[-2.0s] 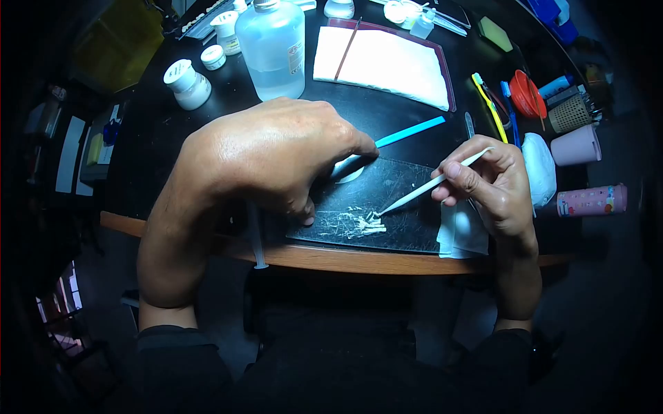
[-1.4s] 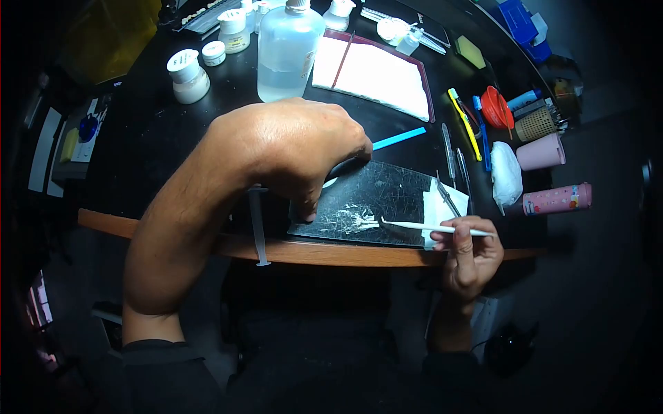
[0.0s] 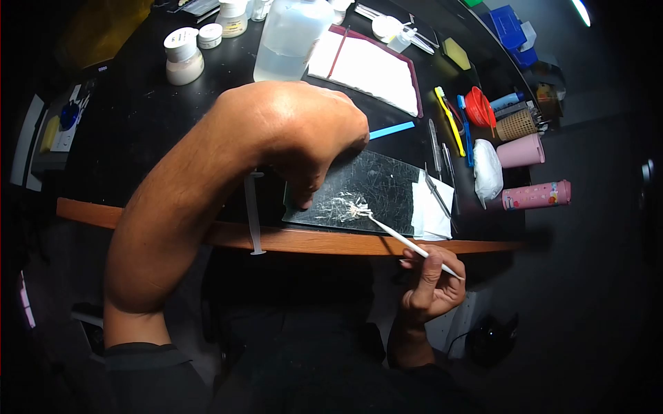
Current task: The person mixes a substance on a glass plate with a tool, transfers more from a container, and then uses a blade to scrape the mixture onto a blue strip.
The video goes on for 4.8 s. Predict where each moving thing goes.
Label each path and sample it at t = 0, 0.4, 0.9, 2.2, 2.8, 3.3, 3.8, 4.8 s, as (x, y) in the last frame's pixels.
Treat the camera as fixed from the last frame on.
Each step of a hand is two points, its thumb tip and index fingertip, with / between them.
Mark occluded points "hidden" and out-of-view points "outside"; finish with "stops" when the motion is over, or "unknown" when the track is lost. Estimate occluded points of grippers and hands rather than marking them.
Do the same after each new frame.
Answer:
white double-ended spatula: (415, 248) (418, 246) (414, 242) (424, 228) (416, 231) (422, 219) (420, 209) (417, 201)
right hand: (434, 255)/(432, 250) (438, 251)/(433, 246) (432, 247)/(429, 241) (445, 231)/(438, 227) (436, 233)/(433, 227) (442, 219)/(439, 216) (441, 206)/(437, 204) (440, 194)/(434, 193)

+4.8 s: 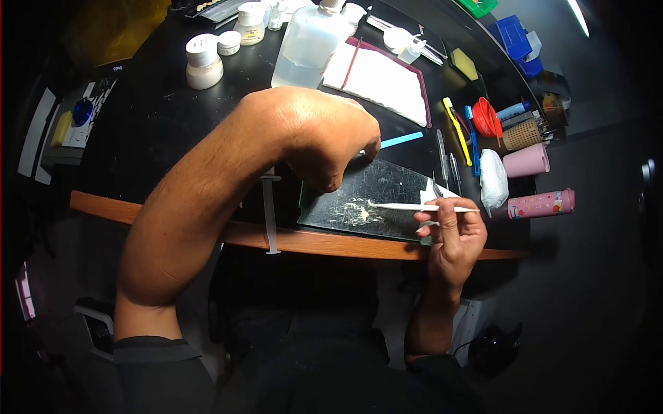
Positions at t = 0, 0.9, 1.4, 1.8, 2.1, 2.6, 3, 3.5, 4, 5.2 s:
white double-ended spatula: (425, 208) (440, 218) (448, 220) (452, 221) (451, 221) (454, 228) (444, 222) (440, 217) (442, 208) (449, 179)
powder jar with white flip lid: (204, 63) (204, 63) (206, 62) (188, 73) (296, 184) (277, 184) (290, 191) (279, 196) (276, 188) (276, 188)
left hand: (309, 180)/(351, 150) (452, 105)/(453, 77) (217, 59)/(201, 26) (189, 61)/(177, 33) (300, 180)/(288, 139) (278, 183)/(273, 141) (292, 174)/(277, 139) (227, 150)/(243, 121) (234, 264)/(197, 212) (396, 283)/(383, 238)
right hand: (446, 201)/(441, 200) (460, 220)/(456, 220) (459, 224)/(455, 223) (453, 223)/(451, 218) (456, 225)/(451, 219) (447, 220)/(447, 220) (436, 215)/(438, 214) (434, 214)/(434, 211) (437, 225)/(432, 215) (414, 239)/(443, 154)

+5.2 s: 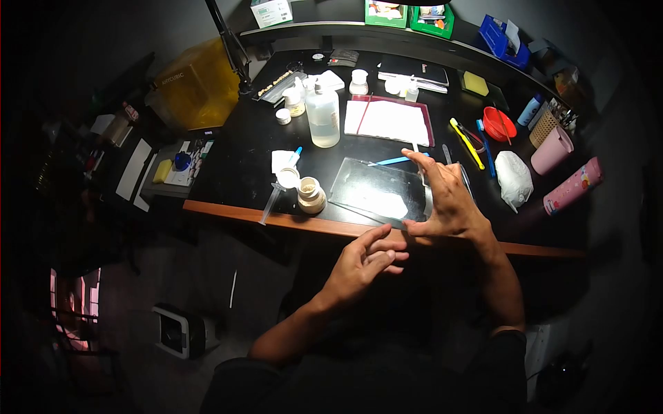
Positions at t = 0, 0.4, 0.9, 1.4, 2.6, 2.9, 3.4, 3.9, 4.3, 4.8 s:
white double-ended spatula: (423, 171) (438, 174) (432, 192) (400, 176) (345, 171) (334, 173) (342, 163) (322, 172) (342, 173) (357, 165)
rectangular glass plate: (379, 193) (389, 193) (383, 206) (350, 213) (345, 213) (346, 212) (347, 215) (350, 215) stops
left hand: (392, 252)/(390, 227) (396, 226)/(395, 217) (367, 222)/(373, 211) (308, 208)/(331, 204) (299, 202)/(324, 200) stops
right hand: (410, 223)/(411, 154) (402, 229)/(430, 164) (374, 256)/(419, 190) (418, 198)/(409, 179) (344, 160)/(360, 169) (333, 164)/(347, 169) (341, 154)/(351, 161) (322, 165)/(332, 169) (345, 161)/(355, 169) (360, 149)/(370, 162)

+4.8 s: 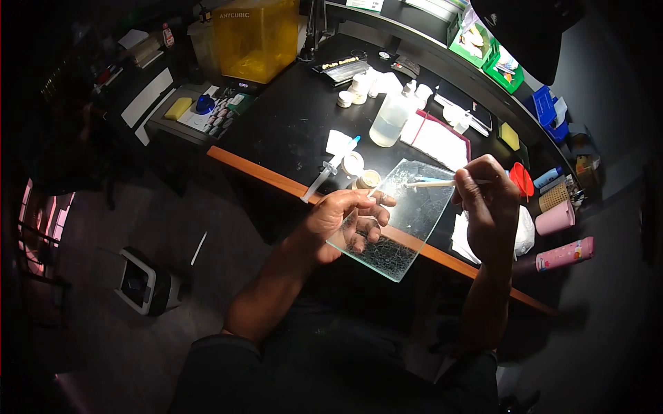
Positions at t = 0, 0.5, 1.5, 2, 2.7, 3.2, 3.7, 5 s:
white double-ended spatula: (449, 183) (434, 179) (475, 212) (485, 220) (469, 220) (465, 217) (422, 200) (411, 218)
rectangular glass plate: (394, 218) (401, 229) (419, 226) (422, 215) (426, 207) (424, 201) stops
left hand: (369, 196)/(389, 201) (383, 208)/(399, 213) (431, 244)/(420, 227) (442, 241)/(425, 217) (451, 245)/(437, 227) (424, 233)/(433, 231) (383, 197)/(337, 139) (380, 192)/(335, 137)
right hand: (458, 171)/(460, 185) (446, 178)/(443, 180) (489, 218)/(483, 214) (498, 226)/(493, 221) (483, 227)/(478, 223) (477, 223)/(472, 219) (424, 212)/(425, 199) (420, 229)/(413, 220)

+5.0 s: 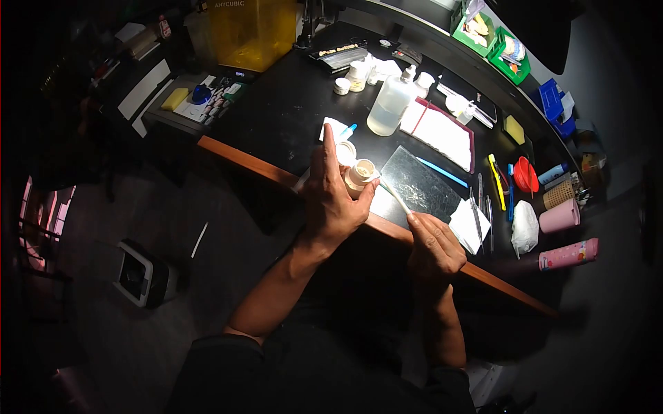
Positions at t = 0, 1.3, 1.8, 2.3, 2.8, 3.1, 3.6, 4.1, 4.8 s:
white double-ended spatula: (408, 212) (406, 220) (447, 206) (447, 146) (406, 126) (401, 129) (405, 138) (411, 140) (412, 152)
powder jar with white flip lid: (359, 177) (362, 178) (364, 182) (371, 178) stops
left hand: (376, 183)/(327, 123) (378, 181)/(332, 123) (379, 186)/(318, 129) (381, 186)/(362, 143) (386, 186)/(358, 133) (388, 188)/(361, 135) (382, 192)/(364, 134) (382, 192)/(363, 135) (382, 191)/(359, 136)
right hand: (419, 224)/(411, 214) (409, 234)/(408, 222) (451, 215)/(459, 209) (462, 133)/(450, 141) (409, 106)/(406, 123) (398, 121)/(395, 117) (404, 116)/(403, 127) (408, 117)/(411, 137) (418, 126)/(417, 143)

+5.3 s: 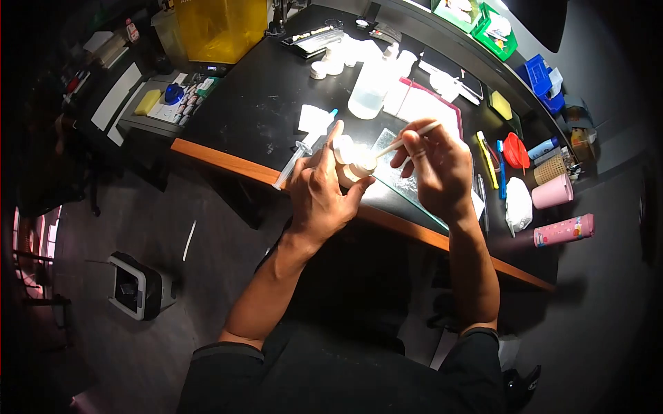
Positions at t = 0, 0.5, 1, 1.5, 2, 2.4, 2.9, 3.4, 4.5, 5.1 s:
white double-ended spatula: (406, 140) (412, 160) (407, 164) (395, 175) (383, 192) (390, 197) (391, 200) (385, 201) (395, 204) (422, 202)
right hand: (406, 133)/(401, 137) (412, 163)/(413, 164) (418, 169)/(409, 168) (407, 193)/(402, 182) (392, 217)/(384, 212) (397, 224)/(390, 221) (391, 225)/(391, 214) (385, 225)/(385, 216) (393, 217)/(401, 207) (427, 205)/(424, 196)

